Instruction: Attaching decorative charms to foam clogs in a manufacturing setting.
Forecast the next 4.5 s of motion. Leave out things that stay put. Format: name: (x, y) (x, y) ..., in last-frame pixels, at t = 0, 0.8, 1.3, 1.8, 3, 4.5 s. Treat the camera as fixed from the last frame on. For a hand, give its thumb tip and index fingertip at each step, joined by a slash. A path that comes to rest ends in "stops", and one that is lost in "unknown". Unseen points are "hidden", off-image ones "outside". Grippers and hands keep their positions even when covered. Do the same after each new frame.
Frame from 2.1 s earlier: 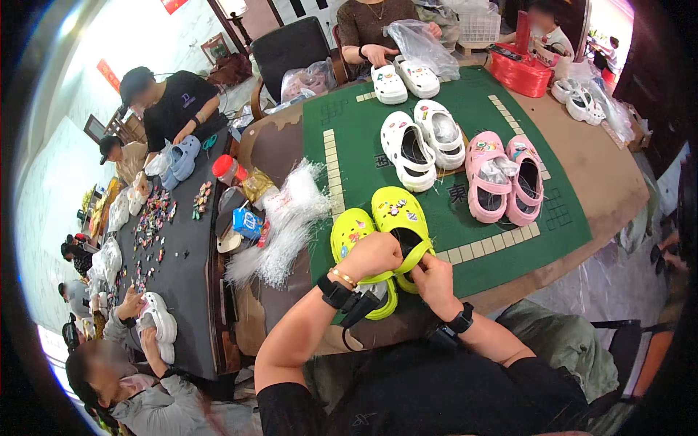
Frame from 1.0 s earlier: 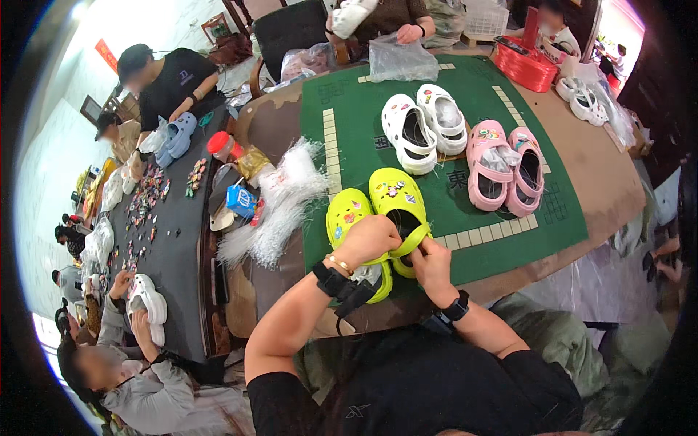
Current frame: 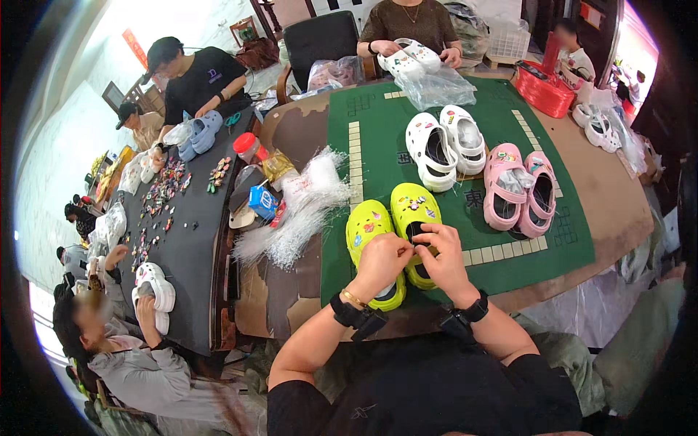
left hand: (409, 252)/(406, 249) (406, 251)/(406, 249) (403, 254)/(407, 241) (404, 254)/(406, 244) (413, 257)/(412, 255) (414, 256)/(418, 230)

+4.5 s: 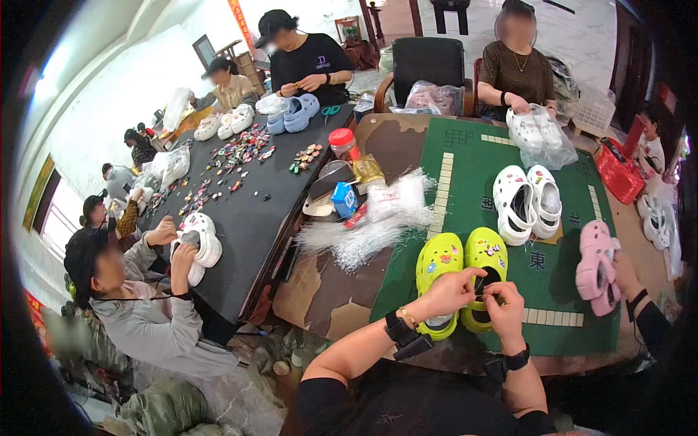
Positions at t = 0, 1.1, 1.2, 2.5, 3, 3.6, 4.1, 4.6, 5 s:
pair of lime green clogs: (462, 272) (462, 269) (461, 268) (460, 272) (458, 279) (519, 301) (590, 243) stops
pair of white clogs with charms: (197, 244) (197, 244) (197, 244) (197, 244) (315, 279) (301, 285) (304, 288) (439, 288) (459, 290)
left hand: (472, 297)/(483, 274) (465, 296)/(462, 293) (465, 296)/(462, 294) (468, 307)/(465, 302) (354, 289)/(348, 276) (296, 297)/(282, 296) (292, 299)/(281, 303) (429, 293)/(420, 289) (428, 325)/(432, 311)
right hand: (487, 296)/(489, 293) (472, 297)/(476, 293) (472, 298)/(476, 294) (467, 306)/(469, 302) (462, 321)/(464, 289) (550, 297)/(546, 286) (594, 266)/(595, 255) (499, 305)/(506, 280) (485, 339)/(490, 317)

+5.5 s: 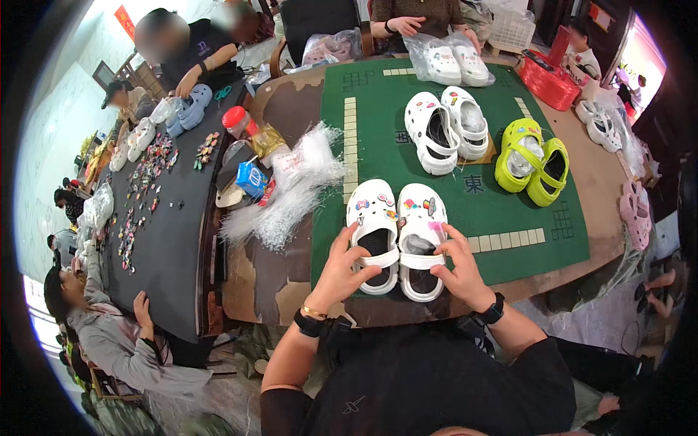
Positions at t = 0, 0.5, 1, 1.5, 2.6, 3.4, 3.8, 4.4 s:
thin plastic loop tie: hidden hidden hidden hidden (401, 301) (399, 255) (403, 244) (410, 246)
left hand: (377, 270)/(366, 259) (355, 245)/(347, 233) (316, 231)/(312, 232) (316, 238)/(311, 241) (387, 302)/(384, 299) (379, 247)/(377, 245) (400, 241)/(398, 237) (408, 240)/(412, 236)
right hand: (431, 269)/(440, 253) (444, 247)/(444, 241) (443, 253)/(441, 242) (450, 250)/(447, 239) (413, 305)/(414, 299) (404, 265)/(408, 261) (406, 262)/(408, 256) (408, 264)/(407, 253)

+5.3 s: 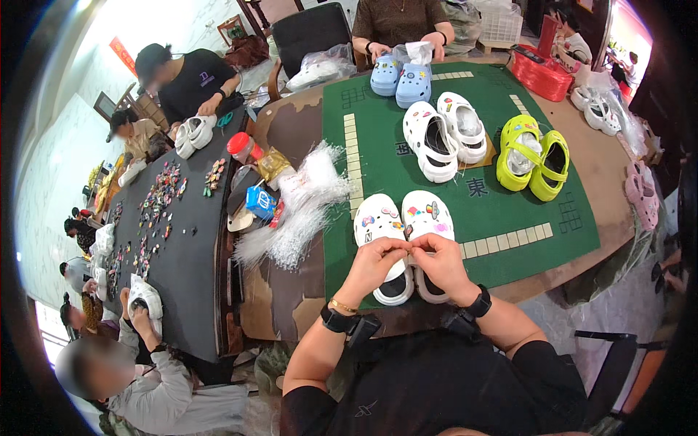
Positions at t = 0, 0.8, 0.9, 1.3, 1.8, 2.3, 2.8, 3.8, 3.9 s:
left hand: (403, 251)/(406, 245) (400, 251)/(402, 247) (400, 251)/(402, 247) (400, 252)/(402, 248) (402, 253)/(403, 249) (406, 255)/(404, 251) (403, 255)/(400, 250) (332, 253)/(315, 235) (326, 251)/(306, 233)
right hand: (414, 249)/(412, 244) (413, 253)/(413, 249) (413, 253)/(413, 249) (412, 253)/(413, 250) (413, 253)/(414, 249) (415, 252)/(413, 233) (413, 255)/(413, 247) (415, 275)/(410, 250) (410, 278)/(401, 256)

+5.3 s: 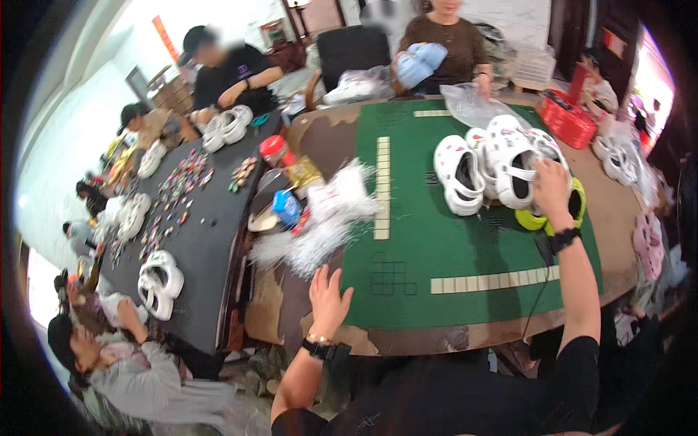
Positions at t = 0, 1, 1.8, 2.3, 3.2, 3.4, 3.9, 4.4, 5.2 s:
thin plastic loop tie: hidden hidden hidden (450, 280) (474, 266) (472, 268) (472, 269) (456, 282) (453, 284)
left hand: (348, 290)/(337, 270) (333, 253)/(331, 251) (333, 249)/(332, 250) (359, 249)/(358, 251) (320, 239)/(314, 224) (318, 232)/(317, 234) (356, 209)/(350, 207) (347, 203)/(343, 201) (361, 230)/(338, 209)
right hand: (540, 180)/(536, 164) (472, 275)/(468, 269) (465, 287)/(461, 282) (454, 284)/(451, 279) (465, 273)/(462, 281) (465, 274)/(461, 282) (464, 276)/(460, 282) (461, 278)/(458, 283) (457, 280)/(454, 284)

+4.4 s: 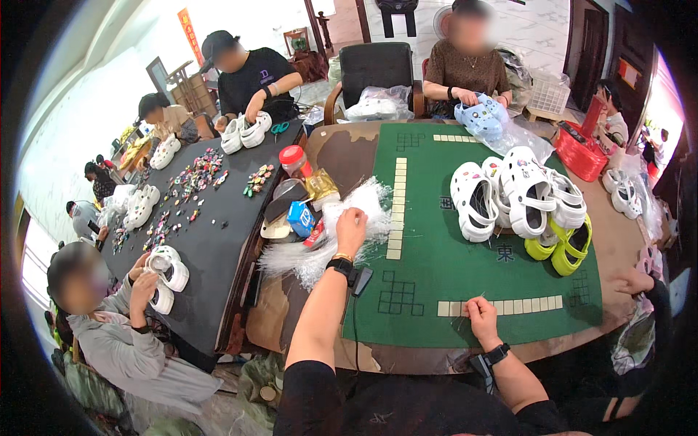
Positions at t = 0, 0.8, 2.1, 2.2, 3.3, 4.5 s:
left hand: (367, 217)/(363, 214) (377, 245)/(356, 222) (390, 331)/(385, 309) (390, 333)/(385, 311) (394, 339)/(393, 316) (396, 342)/(398, 318)

